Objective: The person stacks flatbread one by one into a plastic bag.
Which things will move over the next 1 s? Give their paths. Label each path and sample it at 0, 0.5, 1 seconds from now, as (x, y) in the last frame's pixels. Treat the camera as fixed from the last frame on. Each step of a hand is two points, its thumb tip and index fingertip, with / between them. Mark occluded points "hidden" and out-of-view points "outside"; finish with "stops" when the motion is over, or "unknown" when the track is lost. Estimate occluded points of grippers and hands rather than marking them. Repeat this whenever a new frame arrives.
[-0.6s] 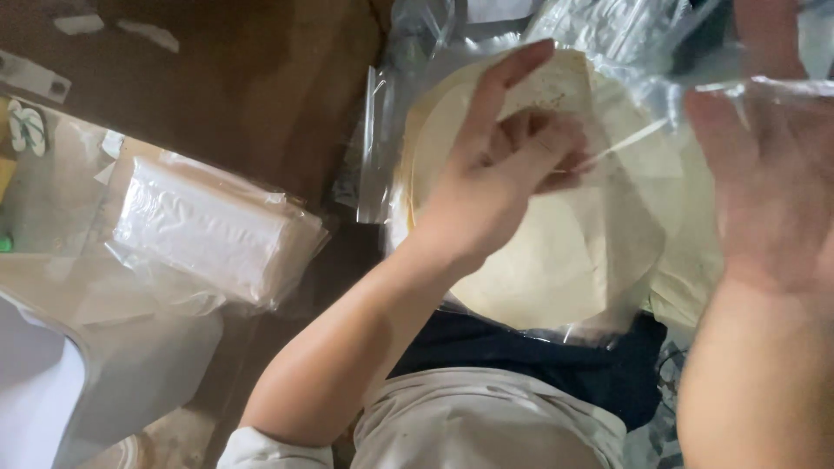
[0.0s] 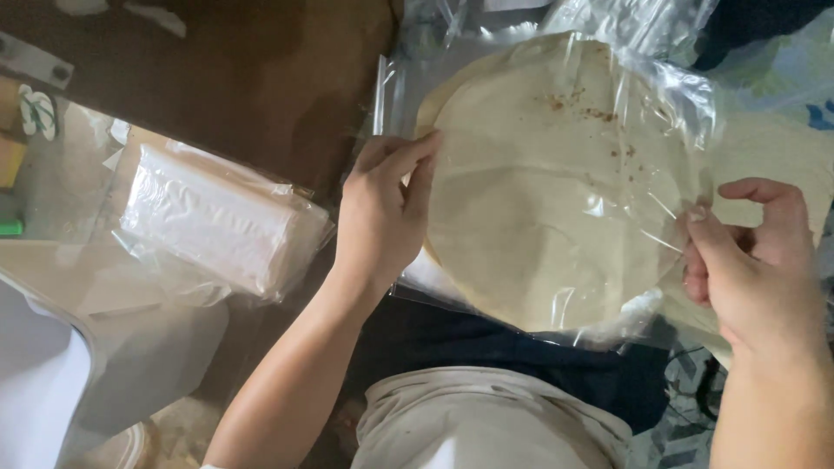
left hand: (435, 160)/(442, 135) (539, 378)/(537, 359) (678, 379)/(673, 373)
right hand: (694, 211)/(727, 195) (664, 276)/(673, 256) (630, 245)/(638, 244)

